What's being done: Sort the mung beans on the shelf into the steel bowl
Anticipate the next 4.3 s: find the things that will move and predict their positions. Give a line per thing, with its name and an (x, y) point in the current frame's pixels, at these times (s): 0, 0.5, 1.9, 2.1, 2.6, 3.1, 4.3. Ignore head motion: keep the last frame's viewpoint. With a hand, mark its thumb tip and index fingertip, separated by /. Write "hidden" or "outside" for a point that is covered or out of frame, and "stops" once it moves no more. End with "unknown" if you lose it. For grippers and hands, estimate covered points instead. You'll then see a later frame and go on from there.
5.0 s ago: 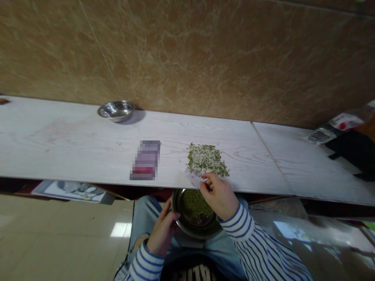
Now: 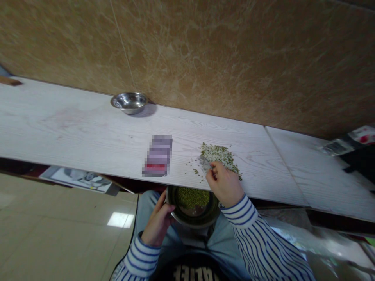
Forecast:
clear plastic scraper: (206, 163) (205, 164) (190, 169) (187, 167) (188, 175) (189, 182) (196, 181)
right hand: (211, 171)/(210, 165) (211, 171)/(210, 166) (203, 170)/(198, 166) (201, 169)/(195, 165) (202, 175)/(195, 173) (205, 179)/(197, 178) (212, 181)/(204, 179)

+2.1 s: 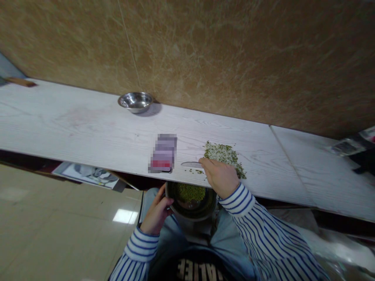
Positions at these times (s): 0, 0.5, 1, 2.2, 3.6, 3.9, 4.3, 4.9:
steel bowl with mung beans: (191, 201) (193, 202) (195, 202) (202, 204) (208, 212) (208, 214) (207, 215) (206, 211)
clear plastic scraper: (192, 165) (192, 172) (194, 179) (200, 179) (227, 180) (246, 182) (257, 185) (249, 182)
left hand: (173, 199)/(170, 182) (175, 200)/(171, 182) (176, 201)/(173, 183) (182, 201)/(180, 184) (188, 214)/(185, 192) (189, 218)/(185, 195) (188, 217)/(184, 194) (188, 209)/(184, 189)
right hand: (205, 167)/(200, 163) (206, 172)/(200, 170) (210, 177)/(202, 175) (216, 179)/(209, 177) (240, 189)/(237, 183) (258, 193)/(257, 186) (267, 195)/(267, 189) (259, 190)/(256, 184)

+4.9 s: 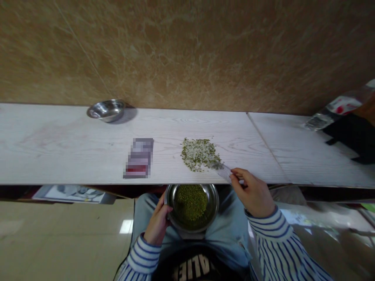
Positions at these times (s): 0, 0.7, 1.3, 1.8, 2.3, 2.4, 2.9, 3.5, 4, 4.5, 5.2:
steel bowl with mung beans: (192, 207) (197, 206) (202, 207) (207, 208) stops
clear plastic scraper: (224, 172) (231, 154) (225, 157) (222, 162) (219, 166) (219, 167) (223, 168) (231, 177) (231, 179) (231, 179) (229, 177)
left hand: (171, 208)/(169, 189) (178, 206)/(175, 189) (182, 205)/(179, 188) (186, 208)/(183, 190) (187, 212)/(183, 191) stops
right hand: (233, 177)/(231, 172) (241, 159)/(240, 155) (234, 163)/(232, 158) (232, 170)/(229, 164) (229, 175)/(226, 169) (230, 175)/(227, 170) (235, 173)/(231, 169) (245, 185)/(241, 181) (245, 187)/(241, 183) (244, 187)/(241, 183) (242, 184)/(238, 180)

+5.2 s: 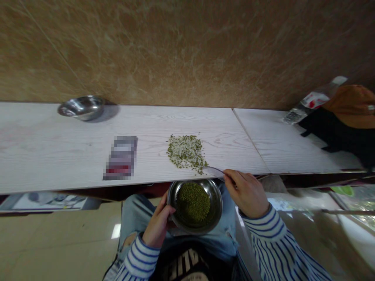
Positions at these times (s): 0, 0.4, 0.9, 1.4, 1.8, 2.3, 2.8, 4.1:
clear plastic scraper: (214, 171) (211, 171) (210, 171) (209, 171) (208, 169) (206, 169) (203, 170) (196, 176)
right hand: (226, 177)/(223, 173) (223, 176)/(220, 173) (220, 174)/(217, 171) (221, 176)/(218, 173) (220, 175)/(217, 170) (217, 173)/(214, 170) (214, 172)/(211, 169) (209, 176)/(204, 172)

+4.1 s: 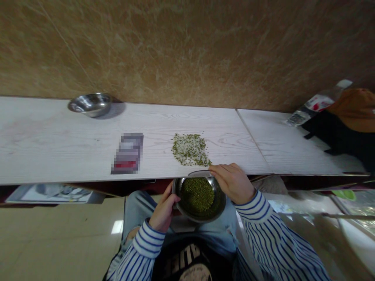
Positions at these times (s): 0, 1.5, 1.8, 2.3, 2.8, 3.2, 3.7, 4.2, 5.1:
steel bowl with mung beans: (199, 198) (194, 203) stops
clear plastic scraper: (200, 173) (213, 164) (206, 164) (201, 154) (199, 153) (202, 161) (196, 156) (200, 163) (204, 176)
left hand: (180, 198)/(177, 180) (175, 205)/(172, 186) (175, 205)/(171, 187) (174, 204)/(169, 187) (174, 204)/(171, 187) (174, 206)/(172, 186) stops
right hand: (213, 173)/(208, 170) (225, 166)/(221, 165) (218, 164)/(215, 164) (212, 153)/(209, 153) (210, 154)/(207, 153) (213, 160)/(209, 159) (207, 160)/(201, 158) (212, 165)/(206, 163) (218, 178)/(212, 177)

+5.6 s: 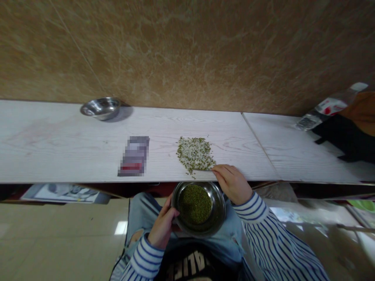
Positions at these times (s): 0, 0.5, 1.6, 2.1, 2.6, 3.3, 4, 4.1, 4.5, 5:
clear plastic scraper: (204, 172) (204, 175) (215, 173) (212, 172) (208, 173) (208, 181) (205, 176) (205, 176) (199, 180) (203, 174)
right hand: (215, 174)/(211, 171) (217, 176)/(212, 173) (228, 176)/(224, 174) (225, 176)/(221, 174) (221, 175)/(216, 173) (222, 184)/(217, 182) (219, 179)/(214, 176) (217, 179)/(213, 176) (213, 182)/(208, 180) (215, 179)/(211, 175)

